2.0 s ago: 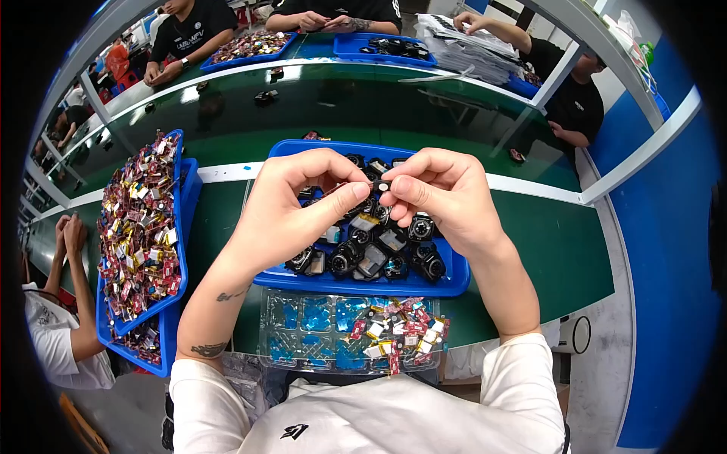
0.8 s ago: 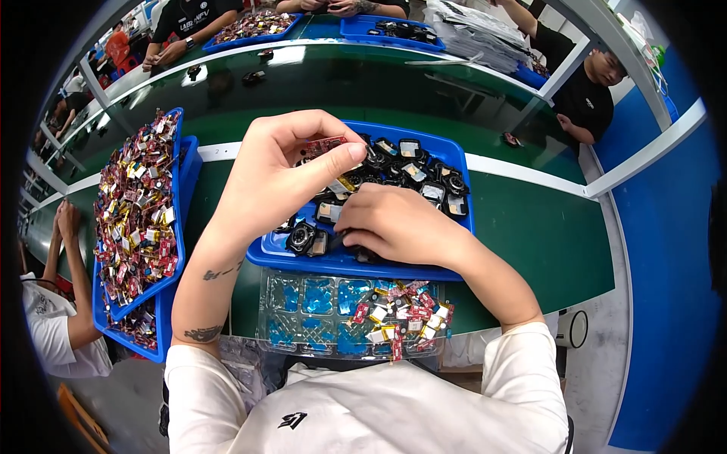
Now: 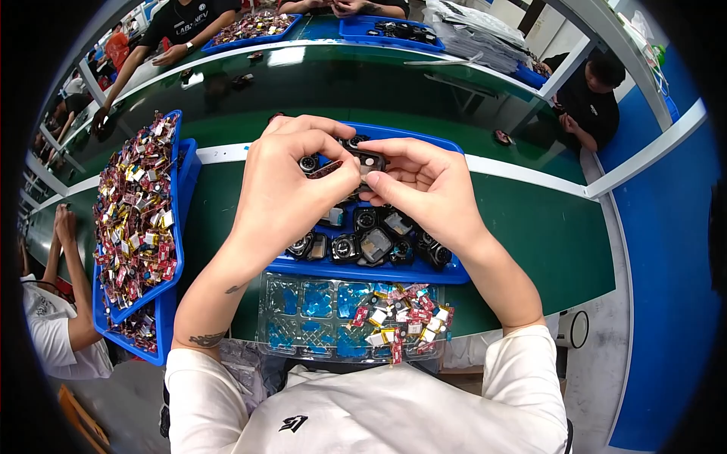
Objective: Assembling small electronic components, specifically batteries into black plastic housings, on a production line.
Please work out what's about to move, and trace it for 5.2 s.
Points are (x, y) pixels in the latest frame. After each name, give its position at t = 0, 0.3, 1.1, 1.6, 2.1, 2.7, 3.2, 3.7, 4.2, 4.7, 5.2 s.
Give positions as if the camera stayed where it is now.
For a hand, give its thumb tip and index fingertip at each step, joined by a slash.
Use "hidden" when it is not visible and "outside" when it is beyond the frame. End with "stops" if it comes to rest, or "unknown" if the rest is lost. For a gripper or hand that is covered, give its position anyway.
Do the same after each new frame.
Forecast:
red circuit board with battery: (338, 166) (339, 166) (363, 160) (354, 154) (364, 78) (352, 117) stops
black plastic watch housing: (368, 162) (368, 164) (380, 165) (367, 158) (370, 78) (353, 116) stops
black housing with red board fitted: (502, 137) (502, 137) (502, 137) (502, 137) (477, 131) (460, 128) (477, 136) (504, 150) stops
left hand: (344, 165)/(341, 163) (348, 165)/(343, 167) (357, 173)/(349, 166) (357, 161)/(348, 155) (371, 76)/(357, 81) (373, 101)/(360, 99) (355, 98)/(352, 95) (364, 140)/(347, 149) (372, 161)/(356, 169) (352, 178)/(363, 173) (348, 194)/(342, 184)
right hand: (374, 175)/(362, 148) (374, 172)/(362, 150) (388, 154)/(381, 143) (379, 166)/(377, 147) (500, 88)/(494, 84) (451, 128)/(462, 121) (494, 145)/(502, 140) (432, 241)/(431, 224) (368, 320)/(362, 309) (388, 201)/(389, 154) (392, 195)/(396, 168)

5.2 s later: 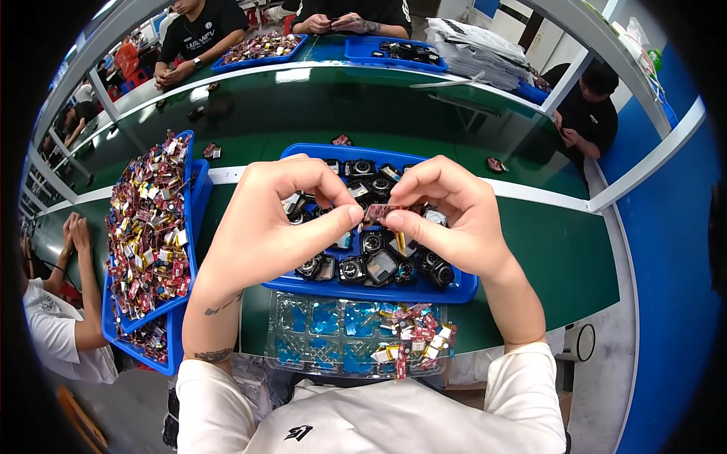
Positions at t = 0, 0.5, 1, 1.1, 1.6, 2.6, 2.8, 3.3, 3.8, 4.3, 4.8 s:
red circuit board with battery: (381, 213) (364, 204) (355, 216) (351, 200) (342, 194) (324, 180) (324, 182) (323, 179) (336, 186) (339, 189) (341, 190)
black plastic watch housing: hidden hidden hidden hidden hidden hidden hidden (373, 220) (392, 190) (389, 195) (387, 196)
left hand: (352, 222)/(346, 213) (356, 213)/(347, 203) (376, 228)/(370, 218) (377, 220)/(370, 211) (374, 202)/(371, 202) (358, 193)/(355, 190) (361, 194)/(354, 192) (353, 189)/(349, 188) (365, 185)/(365, 186) (371, 188)/(374, 183) (365, 186)/(362, 191)
right hand: (393, 222)/(397, 196) (396, 211)/(390, 191) (400, 213)/(398, 194) (400, 210)/(402, 196) (407, 197)/(404, 177) (363, 267)/(356, 253) (373, 268)/(349, 252) (372, 208)/(368, 200) (402, 188)/(403, 175) (396, 196)/(402, 181) (391, 203)/(404, 188)

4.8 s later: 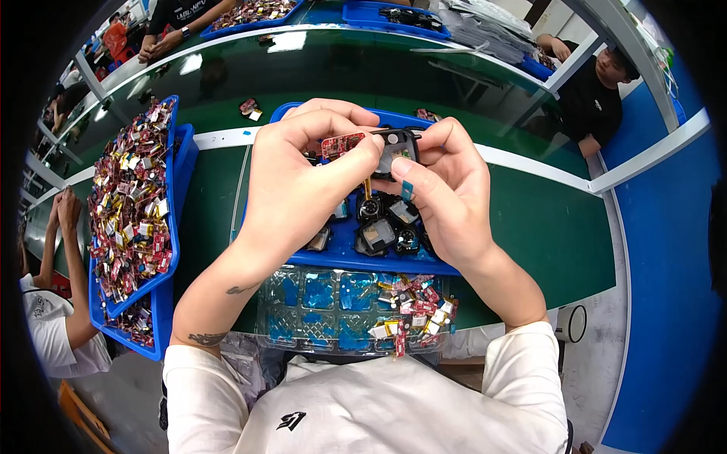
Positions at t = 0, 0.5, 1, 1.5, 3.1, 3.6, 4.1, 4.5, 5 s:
red circuit board with battery: (342, 145) (316, 130) (353, 152) (388, 140) (402, 142) (476, 115) (445, 137) stops
black plastic watch housing: (394, 153) (375, 132) (397, 144) (426, 144) (408, 143) (479, 113) (444, 134) stops
left hand: (369, 141)/(366, 148) (353, 120)/(349, 129) (375, 147)/(372, 142) (377, 148)/(374, 135) (385, 157)/(361, 156) (362, 125)/(336, 136) (359, 123)/(341, 120) (373, 126)/(355, 128) (371, 137)/(353, 142)
right hand: (400, 160)/(413, 145) (453, 144)/(437, 131) (402, 149)/(400, 133) (422, 127)/(415, 124) (404, 152)/(407, 141) (486, 110)/(489, 116) (483, 111)/(480, 107) (388, 291)/(374, 280) (413, 305)/(413, 295)

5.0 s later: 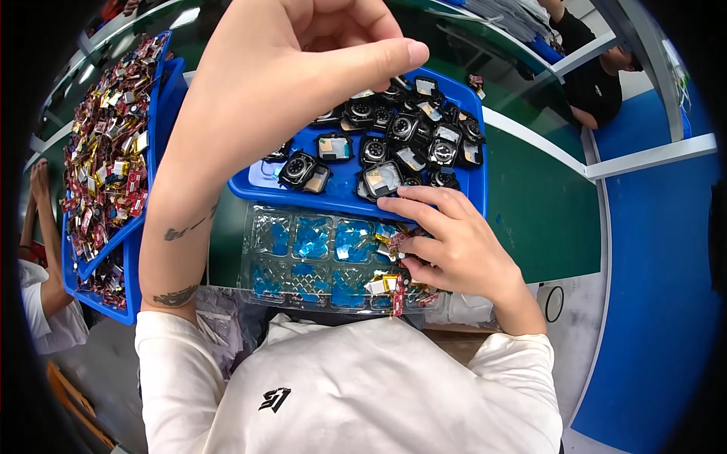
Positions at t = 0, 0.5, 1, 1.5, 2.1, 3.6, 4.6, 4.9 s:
red circuit board with battery: (396, 244) (482, 80) (451, 7) (453, 27) (450, 50) outside (367, 8) (360, 33)
black plastic watch housing: hidden hidden hidden hidden hidden hidden (407, 79) (418, 48)
left hand: (414, 60)/(390, 64) (420, 111)/(405, 87) (381, 58)/(368, 44) (404, 80)/(405, 35) (382, 89)/(396, 66) (374, 45)/(375, 41) (389, 56)/(384, 53) (378, 59)/(375, 58)
right hand: (413, 258)/(415, 247) (459, 69)/(464, 56) (440, 47)/(439, 18) (446, 50)/(439, 17) (450, 61)/(423, 22) (379, 122)/(379, 123) (406, 102)/(393, 88) (412, 67)/(394, 42)

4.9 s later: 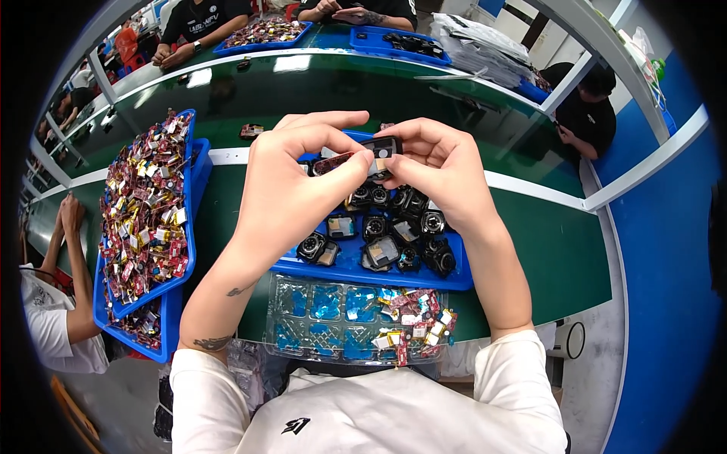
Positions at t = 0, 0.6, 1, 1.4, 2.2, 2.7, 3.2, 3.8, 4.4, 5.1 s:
red circuit board with battery: (331, 163) (331, 164) (331, 164) (382, 143) (398, 147) (466, 141) (430, 138) stops
black plastic watch housing: (382, 155) (380, 160) (377, 161) (399, 148) (403, 149) (466, 138) (431, 137) stops
red circuit board with battery: hidden hidden hidden hidden hidden hidden hidden hidden (386, 277) (386, 197)
left hand: (360, 158)/(359, 156) (356, 155)/(359, 152) (355, 154)/(355, 151) (358, 156)/(357, 141) (371, 156)/(358, 154) (345, 112)/(329, 153) (341, 113)/(324, 151) (382, 156)/(361, 180) (387, 212)/(374, 210) (370, 198)/(368, 188)
right hand: (392, 157)/(377, 134) (380, 163)/(378, 135) (381, 157)/(379, 137) (405, 136)/(400, 121) (397, 150)/(405, 135) (466, 131)/(468, 133) (418, 236)/(413, 221) (407, 300)/(392, 298) (395, 282)/(388, 265) (400, 207)/(403, 193)

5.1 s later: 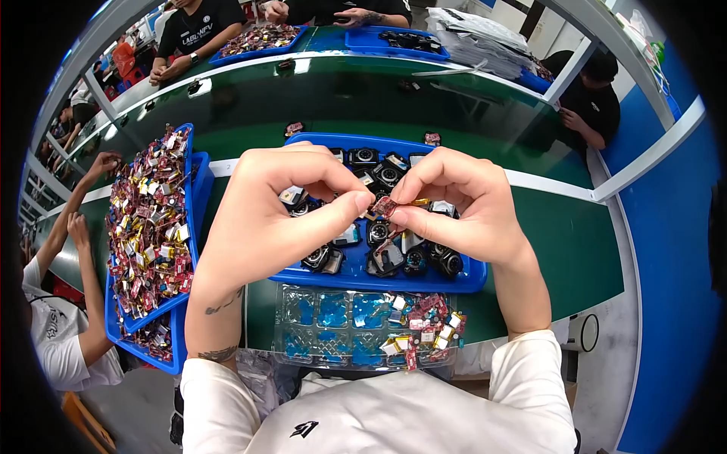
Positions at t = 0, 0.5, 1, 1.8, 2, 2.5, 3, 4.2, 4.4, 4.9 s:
red circuit board with battery: (384, 207) (379, 192) (369, 172) (382, 172) (392, 182) (363, 173) (354, 186) (333, 168) (334, 170) (342, 190)
red circuit board with battery: (392, 236) (380, 233) (379, 193) (366, 306) (363, 332) stops
black plastic watch housing: hidden hidden hidden hidden hidden hidden hidden (413, 243) (412, 238) (398, 179)
left hand: (366, 209)/(365, 198) (369, 193)/(359, 187) (358, 176)/(345, 173) (373, 182)/(361, 176) (371, 185)/(360, 181) (364, 178)/(344, 159) (381, 197)/(380, 186) (369, 173)/(359, 169) (364, 172)/(355, 172) (370, 187)/(365, 186)
right hand: (399, 216)/(402, 201) (395, 224)/(379, 166) (394, 193)/(406, 166) (419, 190)/(421, 187) (406, 188)/(415, 183) (414, 192)/(426, 176) (418, 185)/(411, 181) (410, 237)/(400, 222) (421, 243)/(408, 222) (399, 191)/(382, 171)

